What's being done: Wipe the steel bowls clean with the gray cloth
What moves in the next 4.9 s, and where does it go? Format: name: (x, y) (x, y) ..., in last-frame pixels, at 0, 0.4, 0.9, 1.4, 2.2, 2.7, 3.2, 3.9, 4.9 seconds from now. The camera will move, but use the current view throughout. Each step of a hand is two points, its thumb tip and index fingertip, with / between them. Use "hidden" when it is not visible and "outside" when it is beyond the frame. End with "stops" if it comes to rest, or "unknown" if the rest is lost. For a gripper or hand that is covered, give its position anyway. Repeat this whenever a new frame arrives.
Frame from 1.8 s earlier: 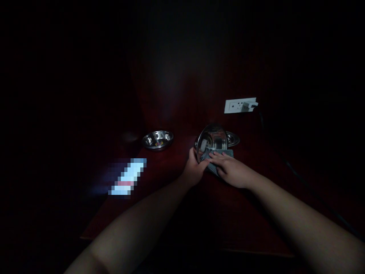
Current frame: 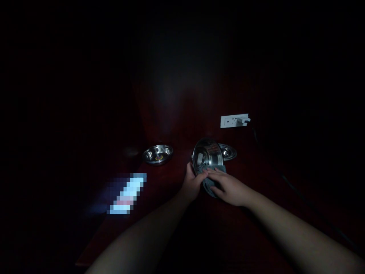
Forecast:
deep steel bowl: (208, 158) (210, 157) (210, 159) (210, 159) (209, 158) (211, 160) (213, 161) (217, 163) (210, 160)
gray cloth: (212, 180) (213, 178) (214, 180) (213, 179) (214, 185) (213, 185) (209, 188) (209, 184) (213, 174)
right hand: (212, 188)/(200, 174) (211, 190)/(200, 170) (212, 191)/(201, 173) (211, 190)/(202, 173) (210, 194)/(199, 183) (211, 191)/(200, 176) (210, 201)/(200, 177) (209, 198)/(202, 183) (215, 186)/(207, 172)

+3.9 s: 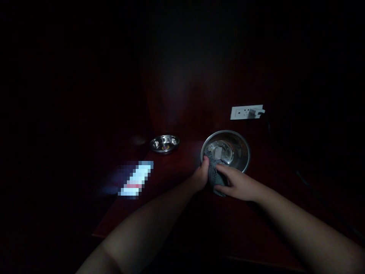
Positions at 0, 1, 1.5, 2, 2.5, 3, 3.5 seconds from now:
deep steel bowl: (225, 155) (218, 152) (218, 149) (218, 149) (217, 149) (218, 150) (220, 151)
gray cloth: (216, 174) (220, 166) (222, 169) (221, 176) stops
left hand: (205, 156)/(217, 162) (208, 157)/(208, 153) (216, 167)/(208, 156) (217, 165)/(209, 156) (211, 159)/(207, 156) (209, 158)/(208, 154) (218, 167)/(210, 154)
right hand: (215, 188)/(209, 173) (222, 178)/(213, 164) (219, 180)/(210, 165) (216, 179)/(209, 172) (217, 176)/(209, 167) (215, 177)/(206, 169) (217, 176)/(209, 166)

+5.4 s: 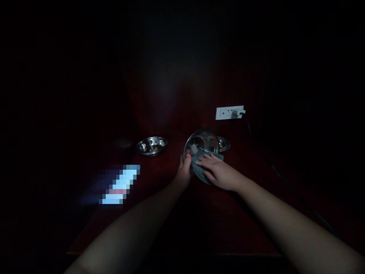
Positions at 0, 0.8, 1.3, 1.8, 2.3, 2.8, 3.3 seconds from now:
left hand: (188, 153)/(192, 151) (183, 151)/(195, 152) (187, 152)/(200, 151) unknown
right hand: (206, 174)/(195, 164) (200, 175)/(194, 163) (196, 177)/(194, 164) (205, 176)/(199, 166) (203, 177)/(202, 164) (202, 174)/(203, 163) (202, 174)/(196, 162)

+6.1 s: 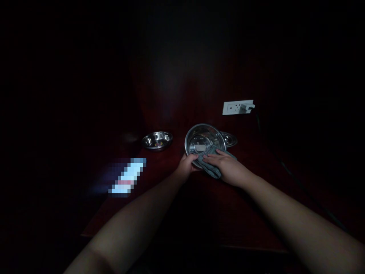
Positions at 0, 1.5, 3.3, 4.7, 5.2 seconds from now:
left hand: (198, 156)/(198, 149) (200, 152)/(199, 147) (193, 147)/(202, 149) (196, 148)/(197, 147) unknown
right hand: (214, 170)/(200, 161) (215, 176)/(200, 160) (217, 173)/(202, 159) (209, 173)/(200, 162) (207, 173)/(196, 161)

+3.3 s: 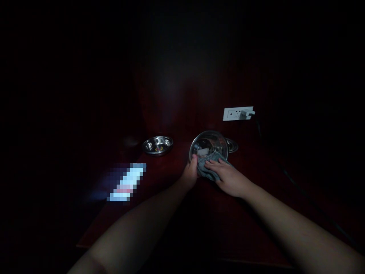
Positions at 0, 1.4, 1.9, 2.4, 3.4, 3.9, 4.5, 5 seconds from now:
deep steel bowl: (209, 152) (209, 153) hidden hidden (221, 159) (218, 160) (214, 161) (212, 158)
gray cloth: (210, 166) (211, 169) (210, 171) (211, 167) (219, 156) (212, 165) (210, 173) (210, 171)
right hand: (218, 180)/(203, 165) (210, 180)/(201, 168) (209, 180)/(198, 167) (213, 180)/(204, 167) (219, 170)/(209, 151) (210, 177)/(200, 162) (212, 179)/(200, 170) (219, 180)/(204, 173)

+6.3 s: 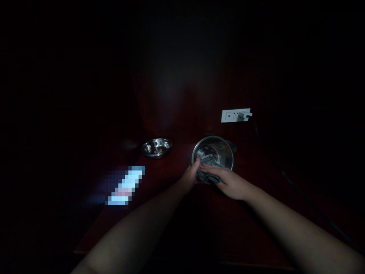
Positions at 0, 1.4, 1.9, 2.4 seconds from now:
gray cloth: (210, 170) (215, 163) (212, 173) (211, 172)
right hand: (216, 181)/(199, 170) (218, 172)/(211, 160) (216, 176)/(205, 171) (211, 175)/(207, 176)

